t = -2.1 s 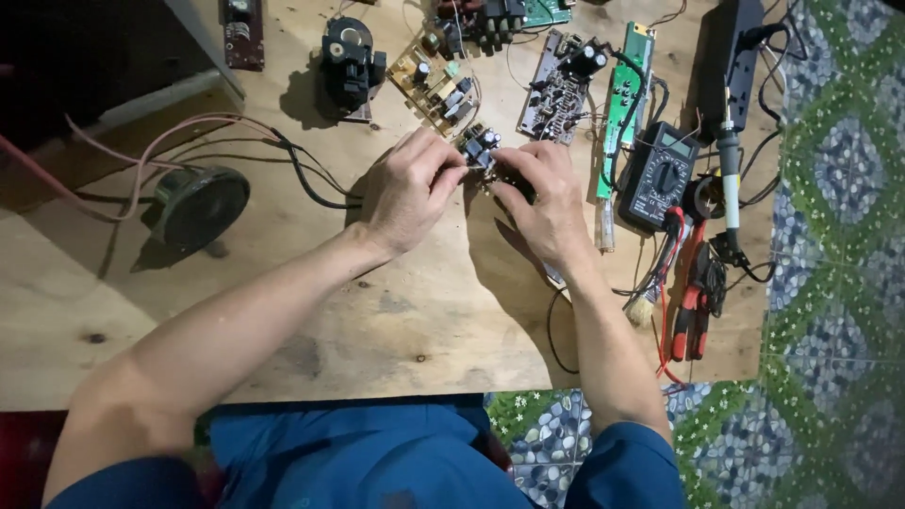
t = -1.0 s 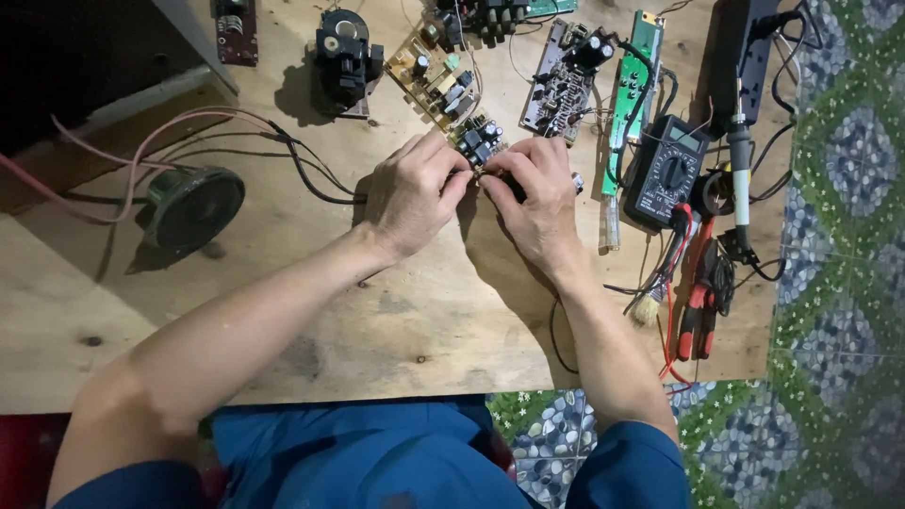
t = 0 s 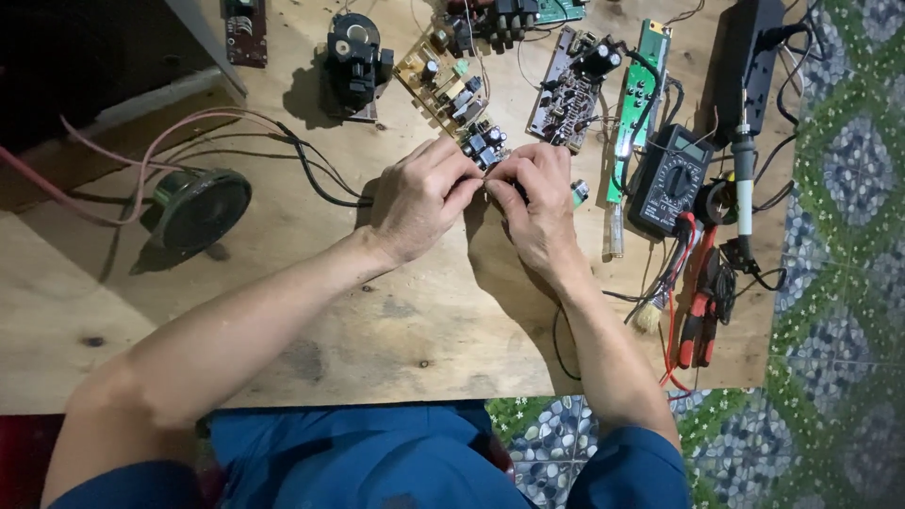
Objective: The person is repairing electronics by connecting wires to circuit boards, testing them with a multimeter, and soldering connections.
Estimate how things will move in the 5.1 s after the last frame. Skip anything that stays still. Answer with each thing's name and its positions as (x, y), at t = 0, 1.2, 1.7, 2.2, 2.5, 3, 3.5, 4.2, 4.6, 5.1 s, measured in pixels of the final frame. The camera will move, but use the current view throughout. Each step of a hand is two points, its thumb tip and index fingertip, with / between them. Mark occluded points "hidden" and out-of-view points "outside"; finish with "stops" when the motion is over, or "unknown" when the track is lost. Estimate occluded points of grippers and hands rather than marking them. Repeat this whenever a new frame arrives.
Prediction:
left hand: (477, 179)/(474, 178) (477, 186)/(476, 187) (482, 188)/(477, 199) (474, 182)/(471, 189) (479, 184)/(480, 187) (476, 169)/(477, 173) (472, 164)/(467, 164) (477, 167)/(474, 167) (491, 174)/(481, 153) (483, 191)/(473, 175)
right hand: (485, 177)/(489, 176) (483, 182)/(488, 181) (485, 175)/(494, 186) (479, 183)/(482, 176) (488, 178)/(489, 182) (505, 155)/(494, 155) (483, 186)/(500, 160) (487, 170)/(489, 169) (504, 163)/(511, 165) (500, 171)/(512, 167)

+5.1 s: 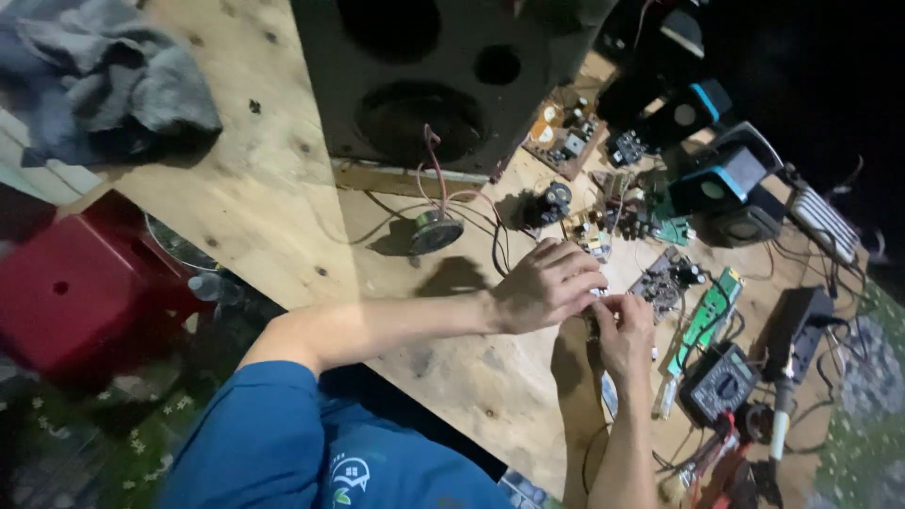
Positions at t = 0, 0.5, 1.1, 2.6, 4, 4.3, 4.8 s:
large black speaker cabinet: (424, 78) (424, 78) (424, 78) (424, 78) (454, 62) stops
red and black speaker cable: (458, 195) (458, 195) (485, 197) (413, 208) stops
left hand: (599, 295)/(598, 282) (430, 181)/(421, 163) (490, 242)/(487, 226) (447, 145)/(464, 116) (424, 169)/(446, 164) (428, 155)/(471, 145) (423, 145)/(447, 117)
right hand: (593, 307)/(601, 308) (597, 308)/(604, 307) (600, 308)/(605, 307) (601, 307)/(607, 308) (472, 163)/(495, 129) stops

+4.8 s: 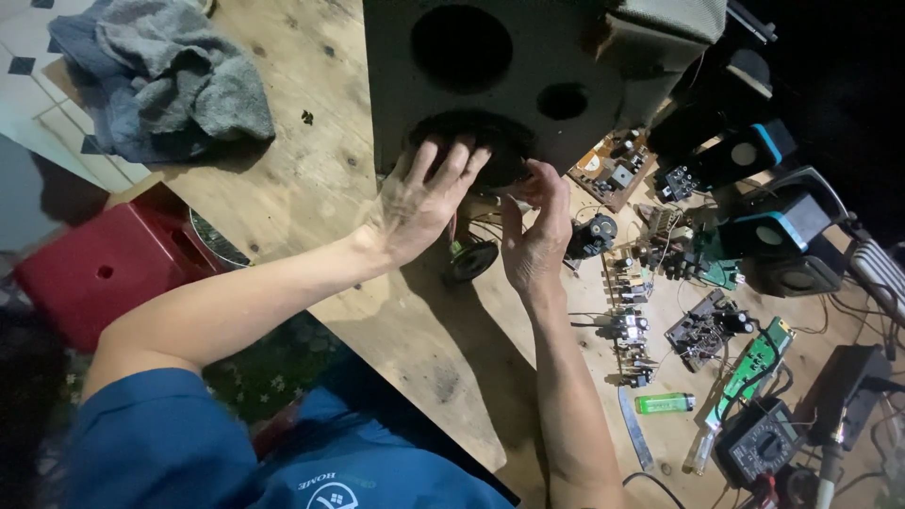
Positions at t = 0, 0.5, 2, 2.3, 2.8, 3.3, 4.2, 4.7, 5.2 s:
large black speaker cabinet: (498, 92) (503, 91) (489, 75) (487, 77) (460, 60) (415, 54) (426, 49) (489, 66) (495, 80)
left hand: (455, 172)/(482, 147) (405, 179)/(443, 162) (526, 122)/(475, 99) (539, 76)/(471, 105) (419, 70)/(403, 68) (406, 48)/(400, 11) (499, 55)/(499, 36) (463, 57)/(459, 48) (432, 87)/(451, 76)
right hand: (505, 192)/(531, 160) (514, 192)/(539, 163) (528, 183)/(539, 161) (528, 190)/(560, 159) (502, 196)/(550, 148) (484, 200)/(522, 160) (486, 198)/(526, 155) (510, 208)/(539, 166) (518, 229)/(527, 198)

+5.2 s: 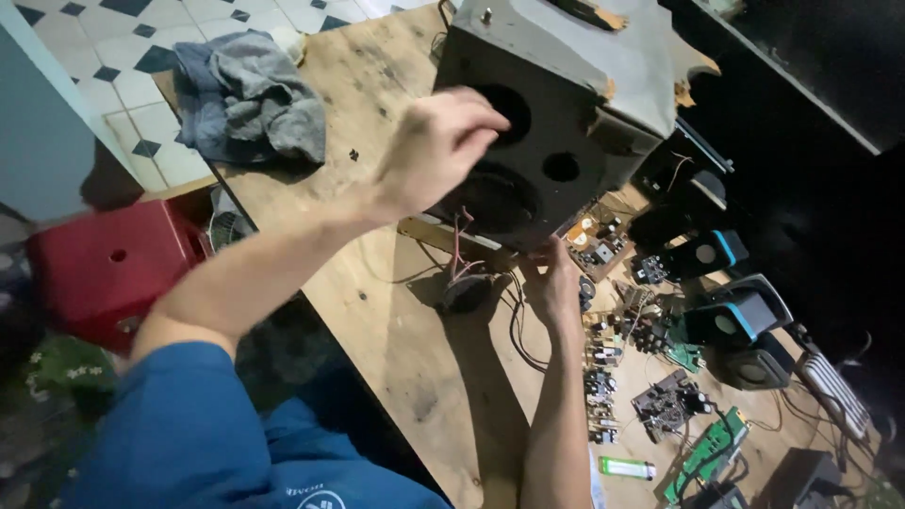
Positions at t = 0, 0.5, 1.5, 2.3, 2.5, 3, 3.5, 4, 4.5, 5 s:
small round speaker driver: (465, 291) (465, 291) (442, 278) (485, 293) stops
large black speaker cabinet: (530, 139) (487, 173) stops
red and black speaker cable: (455, 250) (455, 250) (455, 250) (562, 277) (559, 247) (557, 266) (550, 273) (551, 272) (540, 271) (537, 270)
left hand: (490, 132)/(505, 126) (436, 202)/(419, 190) (449, 306)/(452, 300) (503, 270)/(509, 262) (522, 257)/(524, 257) (527, 260)/(535, 264) (530, 269)/(530, 267) (528, 272)/(529, 273) (528, 273)/(526, 279) (523, 275)/(522, 281)
right hand: (523, 264)/(534, 240) (532, 277)/(546, 251) (446, 292)/(469, 268) (516, 266)/(523, 269) (580, 267)/(578, 271) (569, 287)/(581, 261) (568, 282)/(566, 284) (574, 282)/(571, 285) (539, 275)/(539, 275) (548, 276)/(539, 284)

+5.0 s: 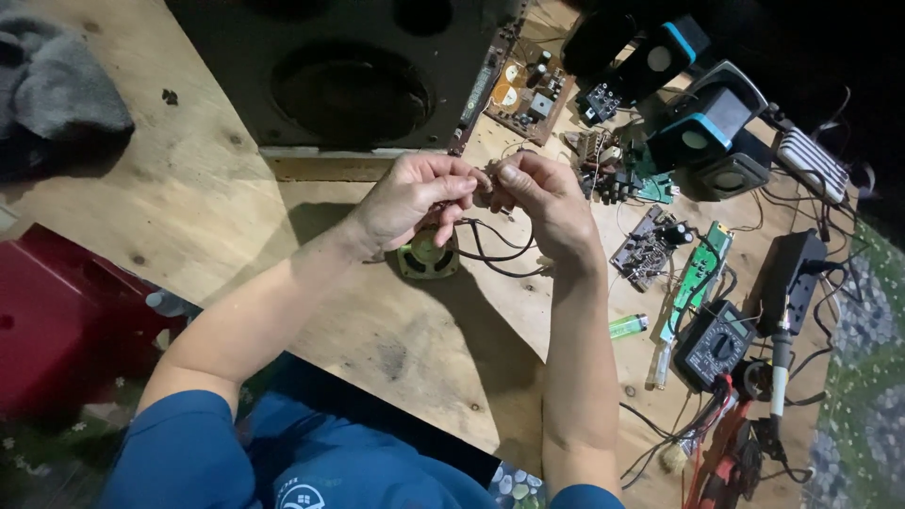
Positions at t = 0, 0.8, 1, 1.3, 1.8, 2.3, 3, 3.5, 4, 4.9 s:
red and black speaker cable: (484, 174) (496, 121) (494, 120) (502, 111) (526, 118) (518, 132) (521, 132) (528, 132) (534, 125) (508, 134)
black lead wire: (503, 271) (503, 271) (503, 271) (495, 286) (502, 289) (496, 290) (497, 287) (495, 288) (496, 283) (499, 289)
left hand: (472, 180)/(475, 186) (445, 149)/(429, 106) (483, 217)/(475, 150) (479, 206)/(484, 204) (508, 225)/(510, 216) (491, 229)/(490, 227) (490, 224)/(489, 226) (490, 227)/(489, 229) (490, 213)/(481, 221) (490, 206)/(487, 208)
right hand: (503, 169)/(496, 182) (541, 169)/(549, 128) (536, 169)/(546, 128) (552, 163)/(538, 142) (513, 230)/(514, 224) (496, 236)/(498, 233) (518, 225)/(519, 217) (501, 241)/(502, 237) (510, 236)/(513, 232) (512, 234)/(519, 220)

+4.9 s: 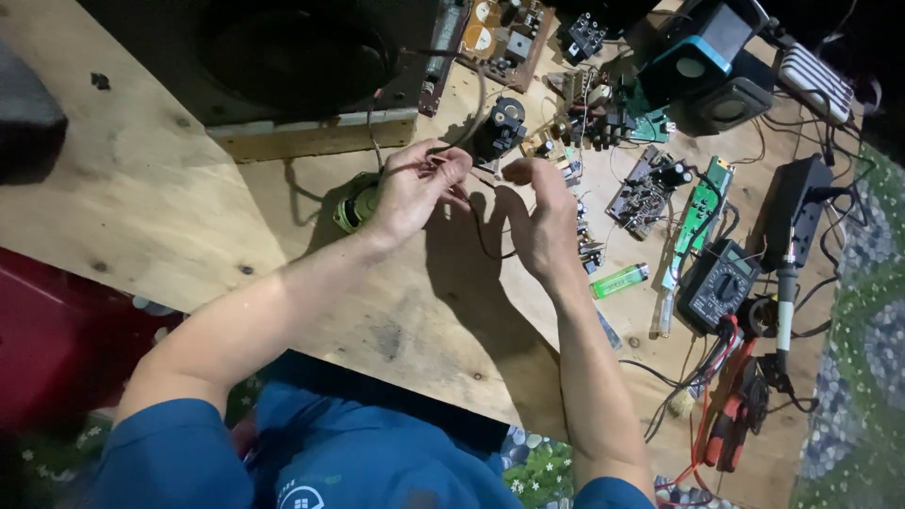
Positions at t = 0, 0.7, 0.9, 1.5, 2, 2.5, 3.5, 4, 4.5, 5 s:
red and black speaker cable: (478, 73) (496, 64) (485, 69) (492, 69) (467, 82) (482, 109) stops
black lead wire: (489, 253) (494, 248) (497, 249) (494, 251) (459, 253) (514, 261) (473, 296) stops
thin jumper wire: hidden hidden hidden hidden (515, 180) (561, 154) (532, 195) (532, 215) stops
flat metal knife blade: (609, 331) (609, 331) (609, 331) (609, 331) (609, 331) (609, 331) (609, 331) (609, 331) (707, 317) (673, 306)
left hand: (471, 160)/(469, 162) (486, 191)/(477, 183) (483, 192)/(477, 187) (484, 197)/(483, 183) (464, 174)/(462, 170) (479, 288)/(449, 299) (522, 194)/(518, 192) (529, 214)/(524, 212) stops
right hand: (499, 188)/(506, 172) (483, 210)/(483, 204) (498, 200)/(496, 199) (491, 200)/(492, 195) (575, 193)/(577, 182) (594, 169)/(593, 168) (549, 218)/(554, 198) (644, 318)/(645, 312) (599, 335)/(616, 330) (577, 328)/(597, 319)

